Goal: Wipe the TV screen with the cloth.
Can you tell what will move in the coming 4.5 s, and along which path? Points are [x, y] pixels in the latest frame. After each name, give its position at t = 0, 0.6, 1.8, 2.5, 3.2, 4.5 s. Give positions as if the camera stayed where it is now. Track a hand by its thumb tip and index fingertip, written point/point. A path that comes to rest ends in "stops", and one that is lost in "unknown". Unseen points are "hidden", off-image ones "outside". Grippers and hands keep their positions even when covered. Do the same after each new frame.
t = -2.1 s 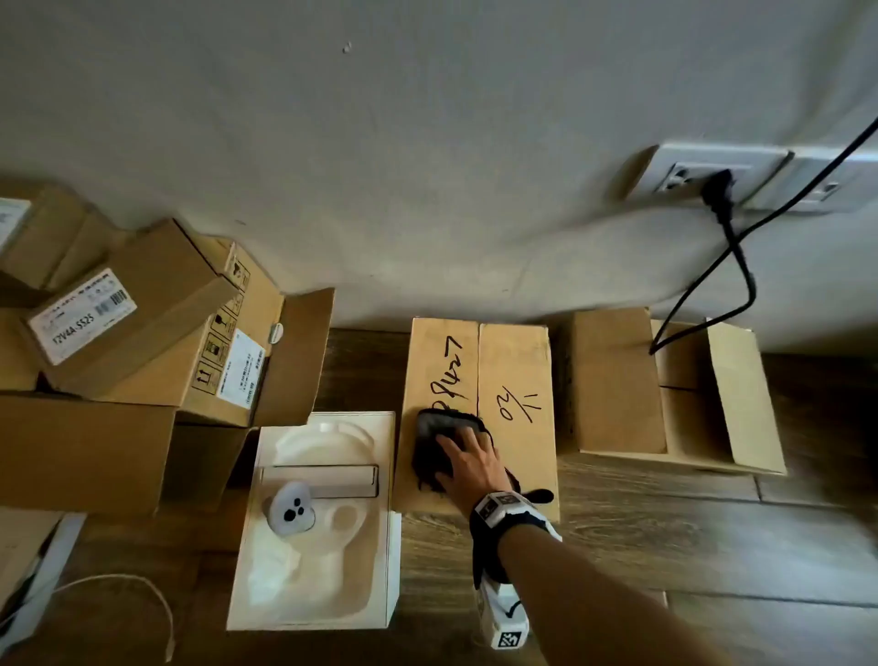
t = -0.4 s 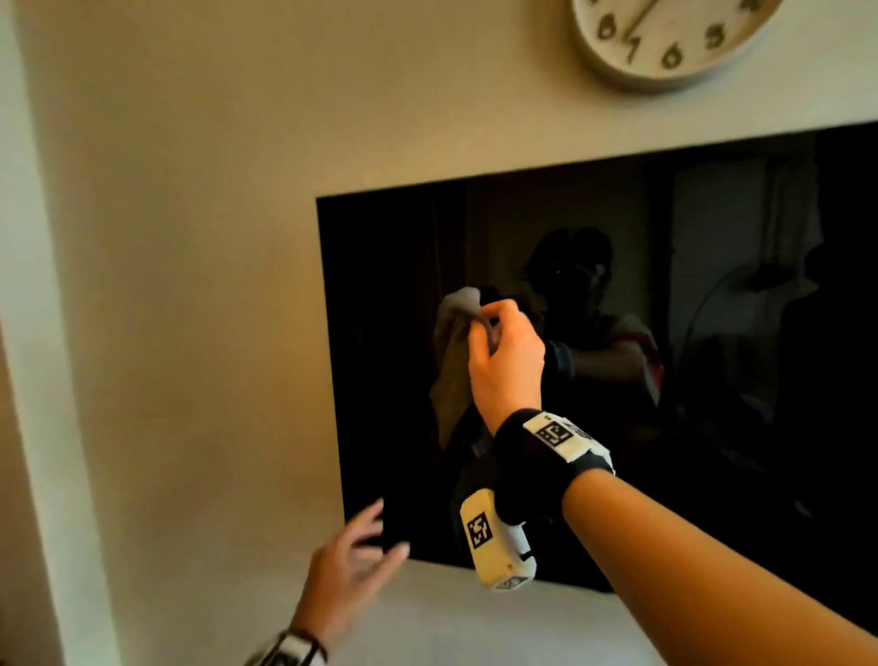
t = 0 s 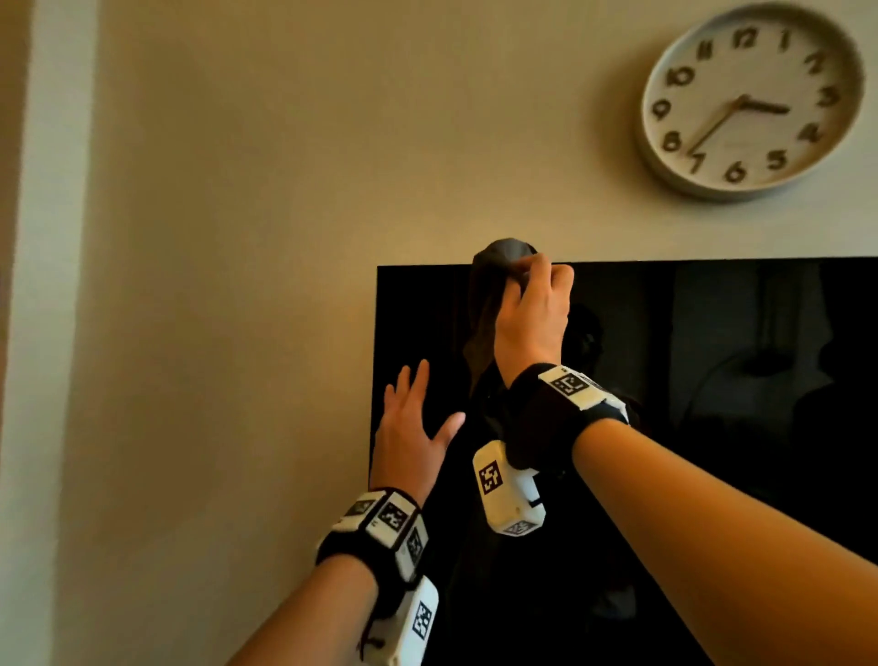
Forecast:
gray and yellow cloth: [497, 282] [417, 277] [444, 272] [471, 296] [545, 287] [702, 284]
left hand: [457, 410]/[422, 356] [460, 456]/[436, 399] [466, 451]/[436, 410] [466, 452]/[433, 414] [483, 426]/[459, 380] [586, 366]/[558, 322]
right hand: [521, 281]/[523, 276] [410, 311]/[409, 294] [426, 317]/[434, 278] [455, 336]/[460, 297] [513, 331]/[521, 292] [660, 324]/[679, 284]

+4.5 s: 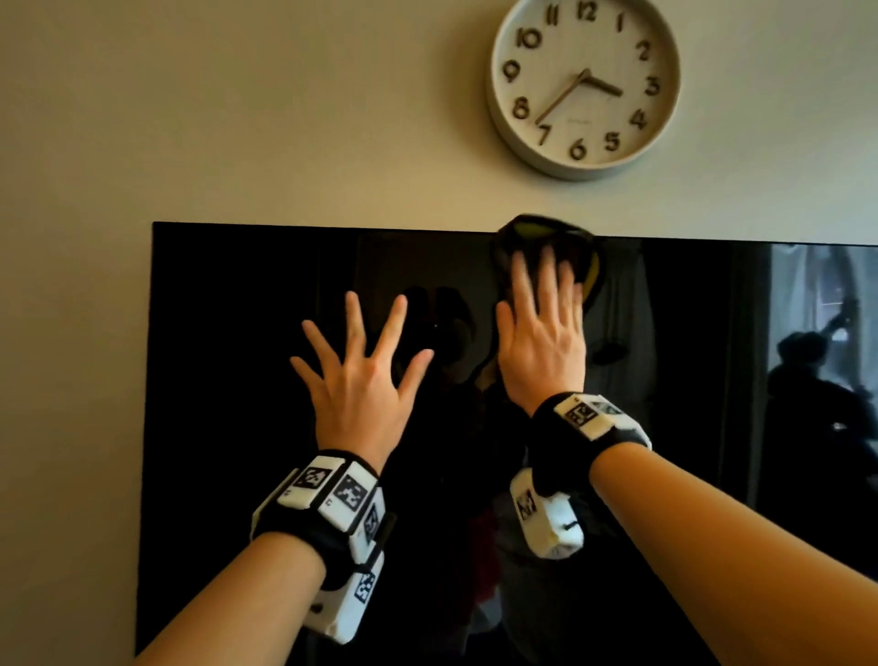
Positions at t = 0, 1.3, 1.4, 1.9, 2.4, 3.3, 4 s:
gray and yellow cloth: [546, 258] [661, 271] [709, 265] [741, 262] [777, 259] [859, 267] outside
left hand: [427, 353]/[397, 301] [479, 359]/[450, 306] [475, 359]/[447, 307] [643, 345]/[617, 285] [652, 355]/[615, 295] [773, 379]/[737, 306] [778, 392]/[740, 321]
right hand: [505, 302]/[525, 258] [618, 312]/[631, 268] [655, 301]/[680, 262] [694, 306]/[710, 262] [735, 306]/[748, 261] [817, 307]/[837, 266] outside

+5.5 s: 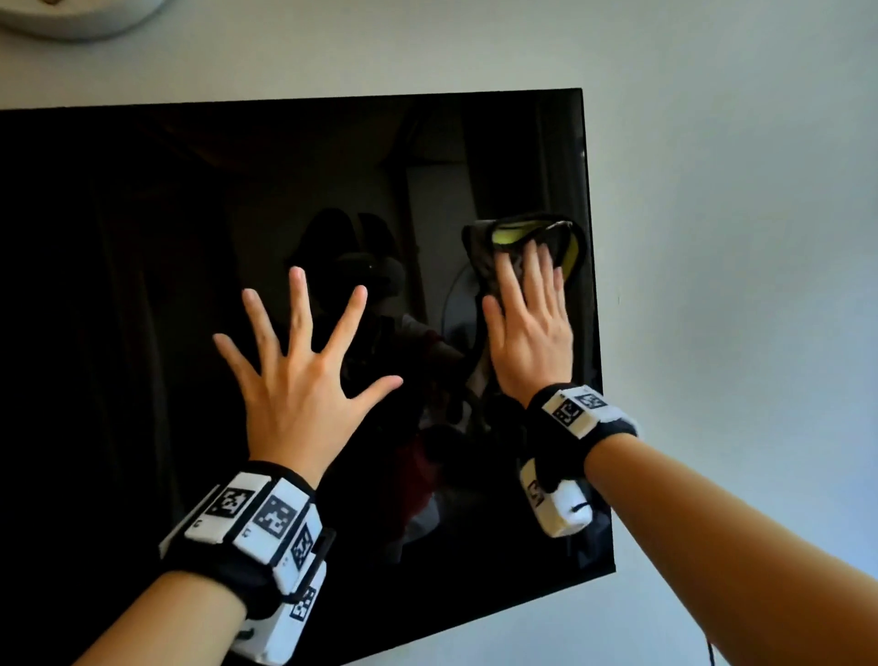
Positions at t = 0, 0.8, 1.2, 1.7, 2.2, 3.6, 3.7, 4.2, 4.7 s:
gray and yellow cloth: [530, 253] [560, 265] [441, 282] [418, 273] [430, 266] [244, 295] [278, 280] [191, 303] [98, 317]
left hand: [398, 377]/[354, 291] [396, 380]/[353, 293] [335, 435]/[281, 325] [291, 453]/[227, 349] [284, 462]/[225, 354] [153, 490]/[90, 371] [155, 491]/[89, 371] [7, 535]/outside outside
right hand: [496, 288]/[516, 245] [509, 293]/[541, 256] [420, 317]/[435, 272] [368, 316]/[398, 273] [373, 305]/[407, 265] [210, 340]/[247, 292] [233, 324]/[273, 280] [151, 348]/[200, 300] [58, 361]/[99, 312]

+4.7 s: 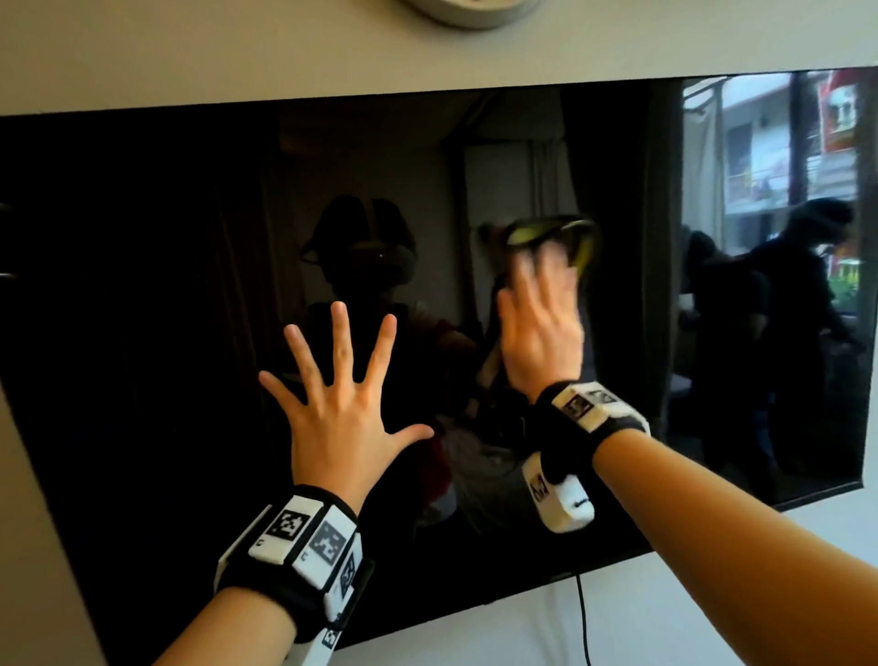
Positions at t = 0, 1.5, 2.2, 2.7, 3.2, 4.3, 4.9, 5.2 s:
gray and yellow cloth: [546, 253] [477, 249] [406, 249] [269, 303] [286, 232] [66, 384] [103, 388] [156, 411]
left hand: [435, 434]/[381, 325] [329, 466]/[249, 350] [285, 488]/[174, 385] [269, 496]/[158, 401] [269, 494]/[156, 402] [274, 585]/[201, 515] [271, 584]/[200, 518] [266, 579]/[202, 525]
right hand: [512, 288]/[530, 250] [420, 281]/[456, 247] [351, 291]/[383, 249] [237, 354]/[244, 306] [246, 290]/[262, 235] [111, 425]/[57, 384] [129, 440]/[81, 399] [177, 467]/[135, 429]

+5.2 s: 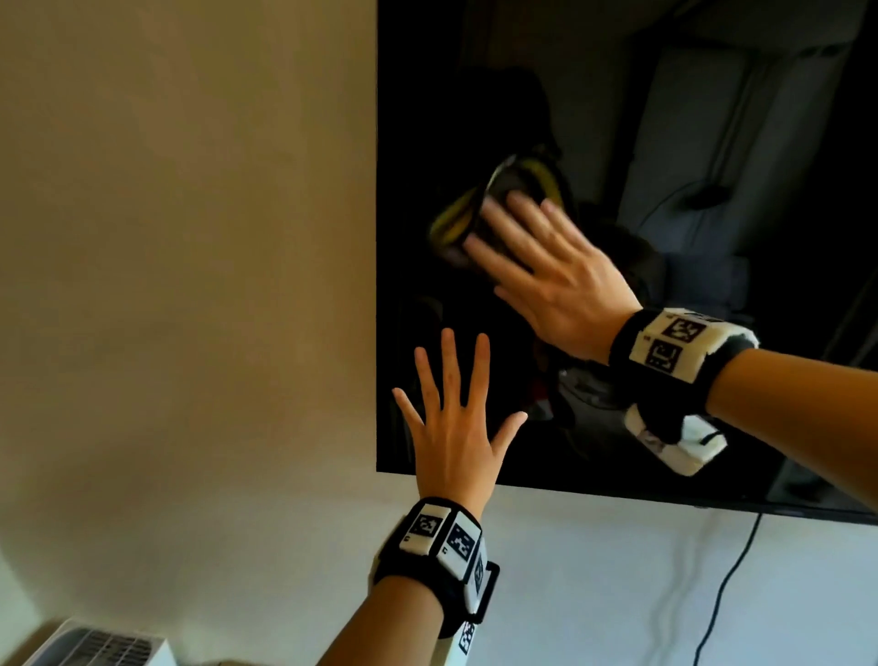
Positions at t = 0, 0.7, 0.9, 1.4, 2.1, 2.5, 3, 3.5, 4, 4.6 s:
gray and yellow cloth: [497, 211] [566, 280] [653, 233] [623, 299] [774, 300] [794, 312] outside outside outside outside
left hand: [525, 408]/[477, 341] [534, 410]/[476, 343] [531, 409]/[475, 343] [527, 413]/[470, 348] [658, 399]/[623, 321] [648, 396]/[617, 327] [649, 395]/[619, 325] [756, 403]/[741, 334] [758, 404]/[736, 337] [865, 390]/[849, 324]
right hand: [495, 276]/[474, 224] [550, 322]/[547, 275] [596, 292]/[609, 244] [596, 342]/[600, 303] [718, 331]/[741, 294] [754, 352]/[770, 315] outside [871, 360]/outside outside outside

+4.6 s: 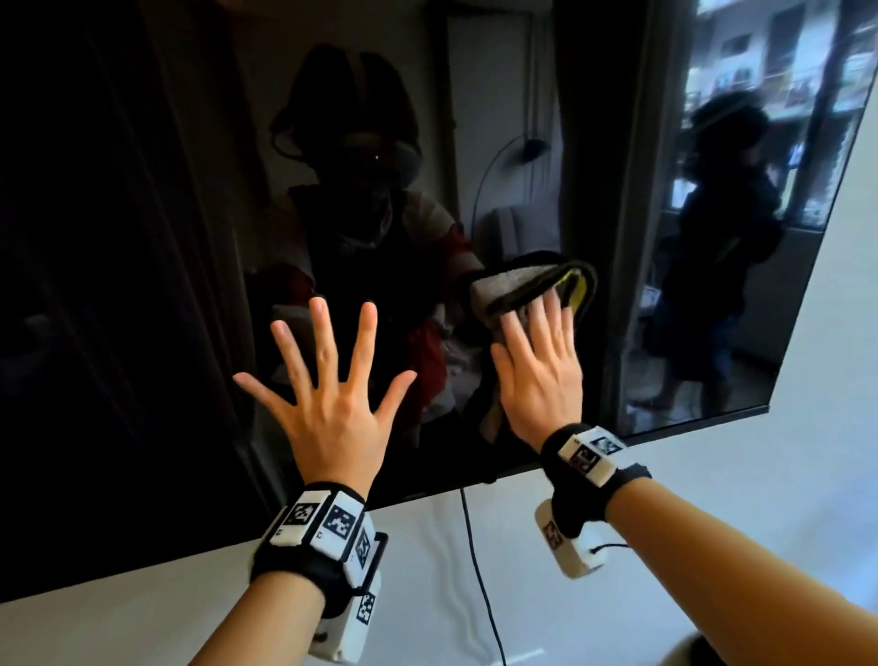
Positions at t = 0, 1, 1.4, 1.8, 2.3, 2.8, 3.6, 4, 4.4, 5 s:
gray and yellow cloth: [535, 295] [674, 258] [717, 266] [734, 261] [806, 245] [801, 314] [760, 387] [718, 391] [696, 398] [654, 393]
left hand: [408, 367]/[363, 309] [494, 358]/[468, 295] [567, 342]/[548, 276] [565, 342]/[542, 277] [618, 348]/[608, 284] [620, 346]/[606, 284] [605, 390]/[619, 328] [603, 403]/[615, 340] [561, 408]/[584, 349] [462, 438]/[476, 373]
right hand: [505, 334]/[516, 295] [614, 290]/[649, 252] [661, 297]/[685, 261] [685, 290]/[703, 254] [746, 278]/[765, 246] [765, 337]/[800, 312] [711, 382]/[743, 374] [679, 391]/[707, 381] [652, 397]/[685, 388] [602, 388]/[637, 379]

